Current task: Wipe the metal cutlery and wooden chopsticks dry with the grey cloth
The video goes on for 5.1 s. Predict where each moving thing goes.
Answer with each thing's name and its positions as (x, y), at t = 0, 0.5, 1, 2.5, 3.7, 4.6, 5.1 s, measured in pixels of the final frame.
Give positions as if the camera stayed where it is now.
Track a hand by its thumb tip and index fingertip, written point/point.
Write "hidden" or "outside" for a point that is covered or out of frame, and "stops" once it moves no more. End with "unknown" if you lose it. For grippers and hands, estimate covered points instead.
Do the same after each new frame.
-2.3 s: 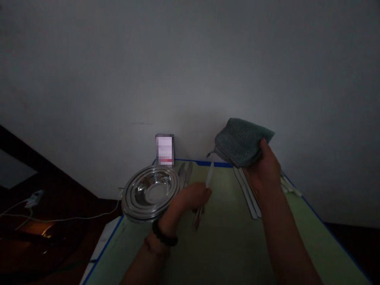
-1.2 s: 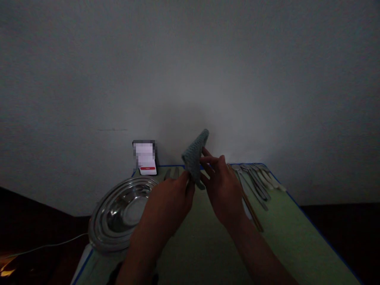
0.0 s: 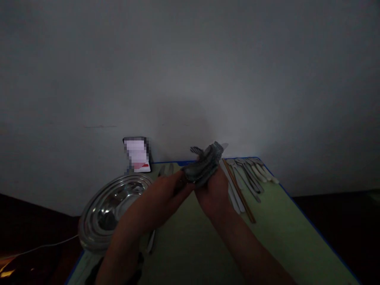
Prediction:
grey cloth: (204, 165) (215, 150) (209, 156) (199, 161) (194, 154) (193, 158) (188, 162)
metal table knife: (197, 169) (191, 163) (195, 180) (203, 166) (200, 157) (204, 159) (200, 160)
left hand: (193, 186)/(193, 186) (187, 175)/(183, 183) (194, 191)/(192, 189) (192, 225)/(199, 223) (172, 193)/(166, 184) (184, 195)/(182, 202) (182, 203)/(175, 210)
right hand: (211, 155)/(205, 154) (234, 145)/(220, 135) (208, 149)/(205, 150) (210, 152)/(194, 152) (204, 149)/(194, 148) (189, 159)/(191, 155) (200, 154)/(190, 155)

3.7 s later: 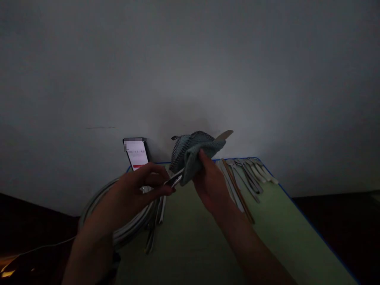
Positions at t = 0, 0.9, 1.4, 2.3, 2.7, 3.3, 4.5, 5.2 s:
grey cloth: (194, 155) (192, 159) (188, 163) (199, 153) (197, 160) (190, 168) (187, 173) (204, 165)
metal table knife: (199, 158) (203, 160) (199, 161) (196, 171) (200, 165) (198, 167) (194, 171) (194, 169)
left hand: (171, 194)/(166, 184) (182, 196)/(181, 203) (181, 204)/(174, 211) (187, 203)/(175, 216) (188, 201)/(175, 214) (184, 193)/(178, 209) (174, 189)/(179, 186) unknown
right hand: (204, 150)/(193, 149) (188, 160)/(191, 156) (200, 155)/(189, 156) (210, 148)/(206, 139) (208, 151)/(200, 145) (205, 155)/(194, 154) (206, 157)/(191, 159) (222, 150)/(211, 149)

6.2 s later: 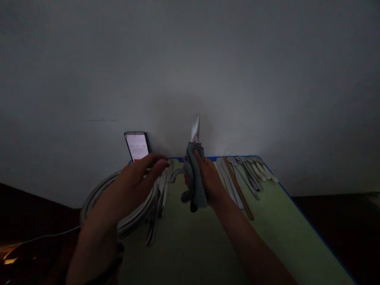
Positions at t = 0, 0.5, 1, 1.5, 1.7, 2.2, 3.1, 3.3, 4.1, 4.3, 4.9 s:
grey cloth: (195, 177) (193, 197) (202, 195) (205, 161) (211, 156) (216, 155) (202, 163) (193, 168) (198, 169) (202, 165) (216, 156)
metal table knife: (195, 162) (154, 160) (166, 160) (209, 163) (210, 161) (199, 170) (200, 166) (194, 166) (195, 172) (195, 170) (198, 177)
left hand: (167, 165)/(170, 165) (139, 142)/(140, 138) (163, 151)/(150, 135) (178, 159)/(177, 142) (194, 192)/(195, 187) (187, 186)/(186, 196) (191, 181)/(184, 197) (187, 183)/(182, 197) (188, 185)/(180, 204) (188, 184)/(179, 203) (185, 194)/(186, 191)
right hand: (195, 151)/(187, 163) (180, 181)/(187, 192) (190, 183)/(196, 190) (212, 145)/(205, 151) (226, 142)/(217, 140) (232, 140)/(219, 140) (218, 148)/(204, 152) (206, 150)/(195, 158) (214, 153)/(202, 154) (219, 150)/(209, 150) (225, 145)/(223, 140)

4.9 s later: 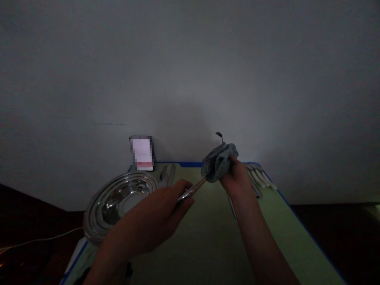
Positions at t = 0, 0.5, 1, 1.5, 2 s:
grey cloth: (218, 162) (199, 163) (198, 162) (201, 163) (207, 163)
metal table knife: (202, 182) (188, 176) (188, 175) (192, 181) (194, 181)
left hand: (190, 198)/(190, 195) (180, 190)/(171, 200) (181, 189)/(173, 202) (187, 197)/(178, 206) (190, 195)/(176, 205)
right hand: (227, 152)/(225, 147) (211, 151)/(201, 149) (212, 157)/(209, 151) (215, 151)/(207, 149) (220, 152)/(212, 152)

